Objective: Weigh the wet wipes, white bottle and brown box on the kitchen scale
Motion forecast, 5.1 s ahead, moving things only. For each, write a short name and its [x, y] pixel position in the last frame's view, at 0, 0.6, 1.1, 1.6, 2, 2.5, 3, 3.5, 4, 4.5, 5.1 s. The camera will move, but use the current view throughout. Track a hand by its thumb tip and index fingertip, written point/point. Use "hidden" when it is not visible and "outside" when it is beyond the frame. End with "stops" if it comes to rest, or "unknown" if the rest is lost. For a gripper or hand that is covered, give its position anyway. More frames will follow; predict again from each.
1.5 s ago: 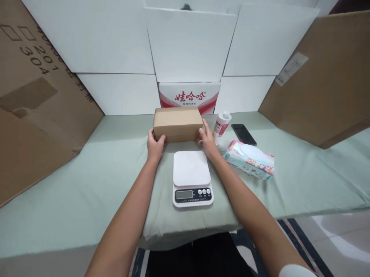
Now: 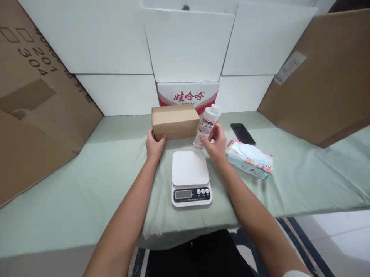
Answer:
white bottle with pink label: [206, 128] [195, 154] [194, 153] [195, 152] [215, 125] stops
colorful wet wipes pack: [249, 159] [249, 159] [249, 159] [249, 159] [249, 159] [249, 159] [249, 159] [249, 159] [246, 159] [216, 159] [189, 163]
right hand: [201, 137]/[208, 128] [193, 164]/[196, 151] [223, 142]/[220, 131] [194, 164]/[193, 153] [208, 132]/[216, 123] [209, 131]/[218, 122] [208, 134]/[221, 120] [216, 138]/[219, 129] [239, 163]/[238, 143] [213, 165]/[206, 141] [189, 171]/[175, 151]

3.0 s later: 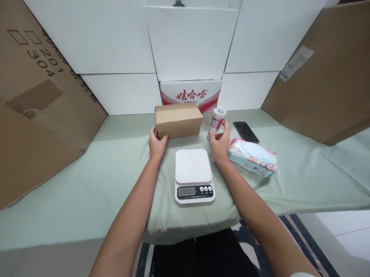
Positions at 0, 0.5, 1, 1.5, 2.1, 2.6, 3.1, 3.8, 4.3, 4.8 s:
colorful wet wipes pack: [252, 158] [252, 158] [249, 157] [219, 157] [192, 161] [194, 159] [195, 160] [249, 153] [252, 152] [252, 152]
right hand: [211, 132]/[224, 119] [219, 136]/[222, 127] [242, 161]/[241, 141] [216, 163]/[209, 140] [192, 169]/[178, 149] [212, 175]/[211, 148] [192, 173]/[182, 147] [240, 148]/[248, 136] [215, 132]/[224, 119] [209, 134]/[214, 128]

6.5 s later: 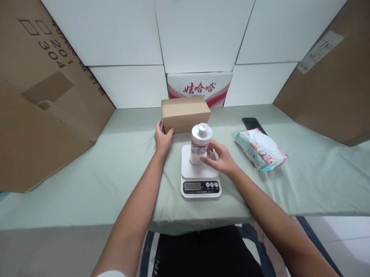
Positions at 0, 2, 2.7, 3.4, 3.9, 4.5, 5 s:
brown cardboard box: [185, 115] [185, 115] [199, 138] [197, 140] [188, 117] [191, 113] [191, 113]
white bottle with pink label: [199, 144] [234, 120] [234, 120] [234, 120] [234, 120] [234, 120] [223, 124]
left hand: [173, 128]/[162, 118] [172, 127]/[165, 117] [169, 158]/[163, 148] [169, 160]/[164, 150] [171, 128]/[164, 122] [180, 130]/[165, 121] [172, 132]/[161, 123]

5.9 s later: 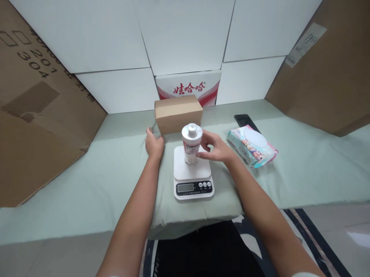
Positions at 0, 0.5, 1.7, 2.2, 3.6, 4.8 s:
white bottle with pink label: [191, 144] [217, 117] stops
colorful wet wipes pack: [253, 147] [253, 147] [249, 146] [208, 150] [193, 156] [260, 149]
left hand: [160, 137]/[150, 127] [160, 138]/[150, 127] [161, 137]/[150, 127] [161, 137]/[150, 127] [158, 136]/[147, 126] [261, 147]/[253, 134]
right hand: [195, 156]/[191, 138] [209, 126]/[213, 117] [241, 143]/[250, 128] [207, 160]/[193, 132] [214, 141]/[226, 143] [266, 157]/[271, 140]

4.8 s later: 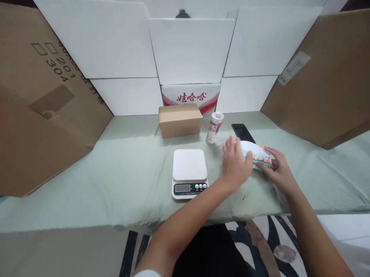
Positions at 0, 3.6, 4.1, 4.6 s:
brown cardboard box: [180, 121] [180, 121] [181, 117] [196, 147]
right hand: [257, 164]/[263, 148] [203, 117]/[210, 108] [195, 122]/[199, 113] [214, 169]/[229, 146]

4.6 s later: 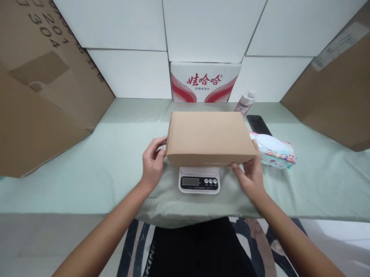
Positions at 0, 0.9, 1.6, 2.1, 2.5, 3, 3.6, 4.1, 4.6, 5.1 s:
brown cardboard box: [209, 138] [208, 140] [184, 105] stops
white bottle with pink label: [243, 107] [243, 107] [243, 107] [240, 110] [235, 110] [212, 133] [206, 138] [206, 138] [208, 134] [224, 109]
left hand: [166, 146]/[170, 139] [157, 156]/[164, 151] [160, 114]/[162, 112] [177, 132]/[168, 136] [179, 137]/[170, 138] stops
right hand: [230, 165]/[250, 140] [239, 174]/[254, 150] [203, 109]/[207, 104] [228, 119]/[245, 106] [225, 117]/[233, 113] [200, 154]/[205, 146] [249, 127]/[252, 129] [235, 132]/[236, 134] [198, 147]/[205, 138] [215, 117]/[223, 111]

